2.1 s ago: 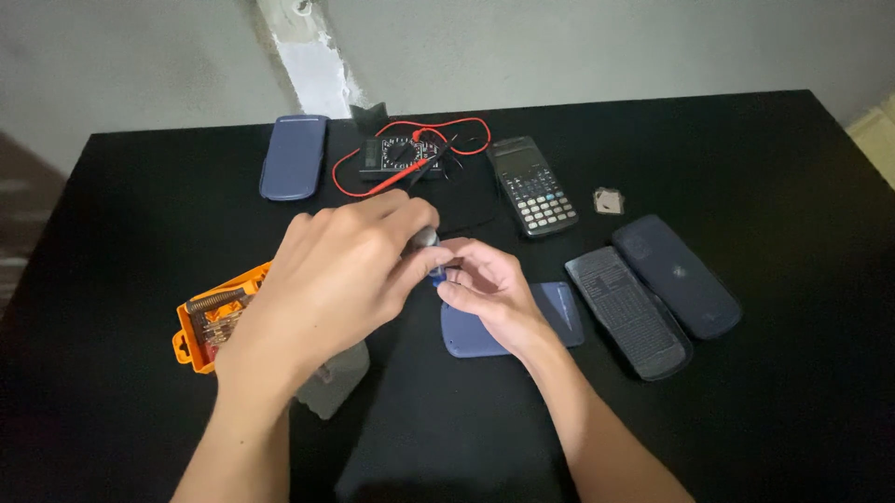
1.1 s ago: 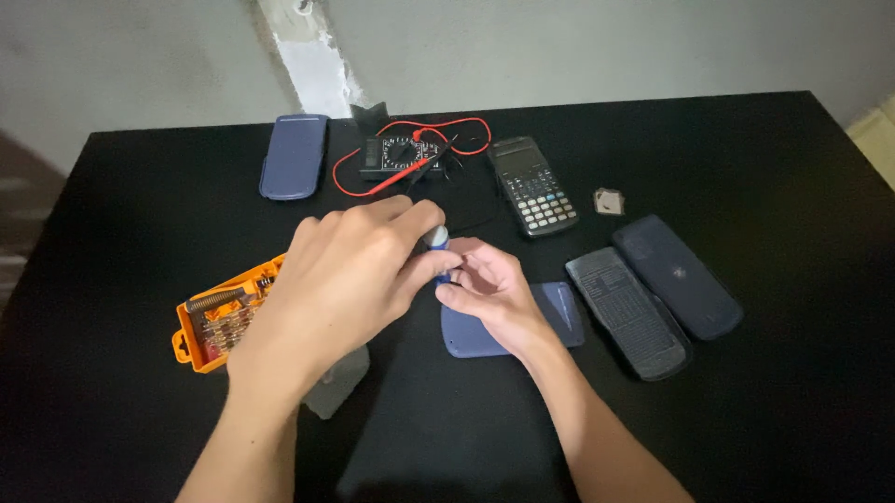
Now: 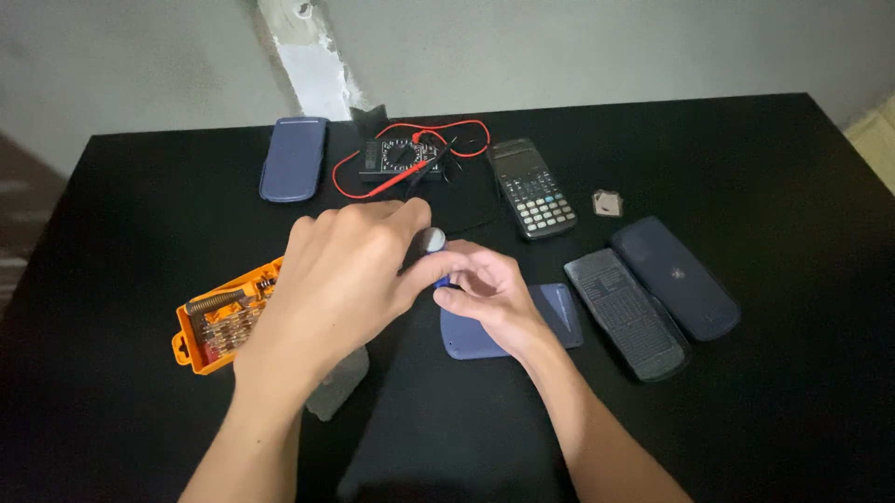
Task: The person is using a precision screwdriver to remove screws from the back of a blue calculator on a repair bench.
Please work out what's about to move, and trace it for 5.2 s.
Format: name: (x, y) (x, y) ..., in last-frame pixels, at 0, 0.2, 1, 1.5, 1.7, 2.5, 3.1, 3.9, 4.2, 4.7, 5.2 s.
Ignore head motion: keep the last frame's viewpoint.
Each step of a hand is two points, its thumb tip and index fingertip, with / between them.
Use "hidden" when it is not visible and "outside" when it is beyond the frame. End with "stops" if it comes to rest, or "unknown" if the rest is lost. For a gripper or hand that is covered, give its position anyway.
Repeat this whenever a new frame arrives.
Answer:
blue precision screwdriver: (439, 270) (443, 261) (446, 261) (443, 260) (445, 259) (444, 260) (445, 261) (436, 254) (399, 222) (361, 202) (371, 208)
tiny dark screw: hidden hidden hidden hidden hidden hidden hidden hidden (436, 285) (428, 264) (436, 270)
left hand: (463, 257)/(396, 253) (452, 269)/(427, 243) (456, 249)/(438, 245) (456, 248)/(436, 246) (456, 247)/(437, 245) (456, 249)/(438, 245) (458, 250)/(438, 244) (455, 245)/(431, 230) (398, 200)/(379, 191) (334, 163)/(325, 157) (344, 163)/(337, 157)
right hand: (438, 296)/(438, 258) (441, 288)/(436, 262) (439, 286)/(440, 261) (440, 282)/(433, 260) (442, 286)/(440, 256) (443, 283)/(435, 254) (441, 282)/(434, 256) (460, 270)/(442, 243) (492, 237)/(457, 224) (429, 275)/(441, 259) (431, 277)/(444, 271)

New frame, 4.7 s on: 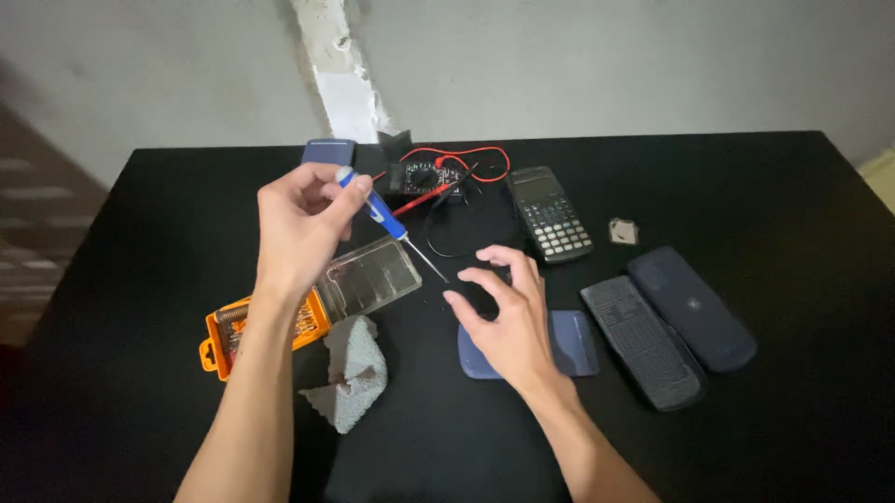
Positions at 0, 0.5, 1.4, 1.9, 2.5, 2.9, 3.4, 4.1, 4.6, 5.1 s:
blue precision screwdriver: (389, 221) (398, 227) (354, 206) (348, 200) (444, 237) (443, 240) (483, 271) (487, 275) stops
blue calculator with screwed back panel: (527, 344) (527, 344) (527, 344) (527, 344) (519, 337) (524, 344) (507, 344) stops
left hand: (367, 184)/(357, 178) (376, 184)/(369, 178) (329, 169)/(320, 162) (327, 161)/(317, 153) (444, 211)/(430, 205) (442, 212)/(428, 206) (495, 258)/(484, 239) (501, 261)/(490, 246) (503, 263)/(494, 249) (505, 266)/(492, 253)
right hand: (449, 293)/(461, 278) (450, 295)/(463, 290) (449, 301)/(451, 295) (493, 265)/(496, 261) (568, 335)/(551, 288) (521, 370)/(514, 298) (504, 371)/(499, 296) stops

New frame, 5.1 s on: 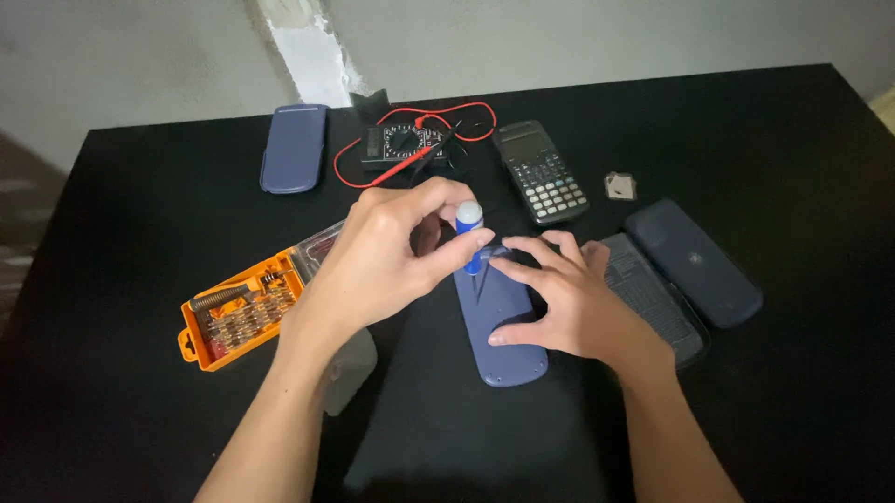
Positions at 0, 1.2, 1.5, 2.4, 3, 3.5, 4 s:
left hand: (486, 238)/(472, 223) (484, 235)/(471, 220) (484, 237)/(472, 220) (489, 237)/(472, 215) (505, 255)/(457, 235) (503, 259)/(452, 242) (452, 249)/(492, 246)
right hand: (497, 341)/(489, 266) (499, 341)/(491, 267) (497, 343)/(491, 266) (498, 342)/(490, 268) (505, 268)/(497, 229) (477, 274)/(472, 253) (467, 277)/(468, 259)

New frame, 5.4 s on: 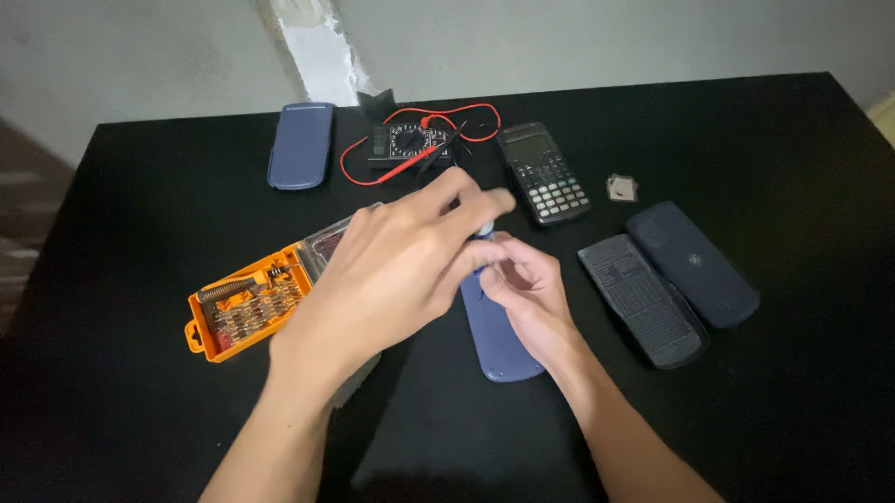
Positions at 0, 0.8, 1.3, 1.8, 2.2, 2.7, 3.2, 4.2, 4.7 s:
left hand: (496, 245)/(507, 201) (513, 248)/(465, 222) (487, 235)/(484, 222) (502, 248)/(471, 228) (484, 243)/(496, 220) (515, 245)/(463, 227) (494, 244)/(488, 224) (495, 244)/(482, 224) (508, 258)/(495, 219)

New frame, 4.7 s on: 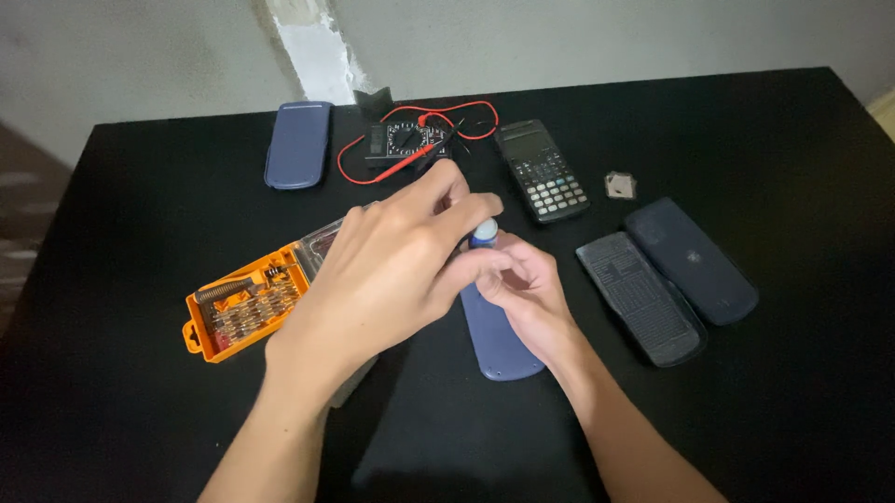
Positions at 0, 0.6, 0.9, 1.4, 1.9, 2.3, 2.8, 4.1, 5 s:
left hand: (503, 257)/(490, 218) (508, 245)/(465, 225) (479, 240)/(495, 229) (501, 246)/(470, 229) (482, 243)/(483, 229) (513, 254)/(464, 230) (487, 241)/(463, 225) (502, 239)/(504, 193) (485, 239)/(501, 204)
right hand: (478, 273)/(470, 250) (478, 275)/(468, 254) (481, 271)/(465, 251) (481, 274)/(467, 254) (483, 264)/(461, 252) (480, 273)/(479, 270) (480, 273)/(468, 247) stops

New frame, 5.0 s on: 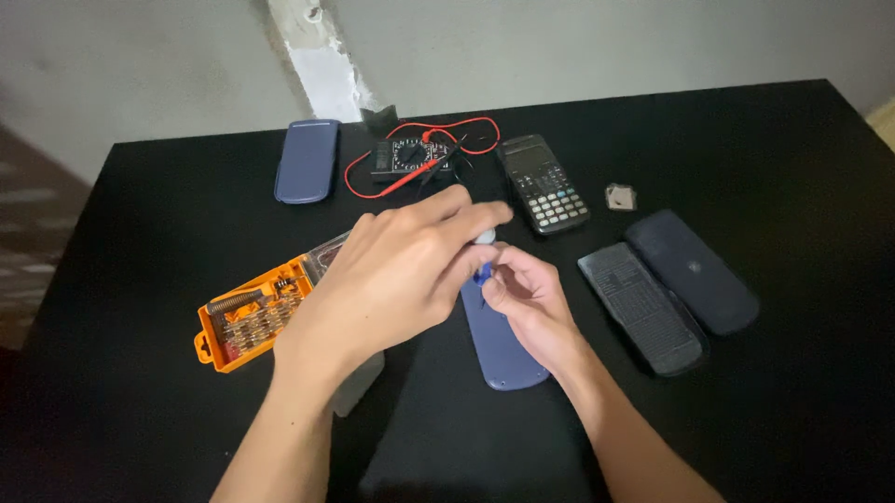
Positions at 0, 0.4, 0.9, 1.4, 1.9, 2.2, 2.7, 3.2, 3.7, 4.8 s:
left hand: (486, 250)/(502, 217) (503, 254)/(473, 243) (491, 256)/(490, 240) (510, 268)/(477, 238) (501, 251)/(455, 241) (495, 246)/(491, 211) (519, 258)/(464, 238) (499, 253)/(480, 235) (505, 258)/(506, 211) (500, 261)/(481, 251)
right hand: (481, 278)/(473, 263) (483, 285)/(478, 267) (489, 279)/(472, 268) (483, 286)/(489, 283) (479, 289)/(479, 262) (478, 287)/(473, 266) (479, 289)/(481, 272) (478, 288)/(476, 258) (482, 284)/(481, 272) (481, 290)/(479, 261)

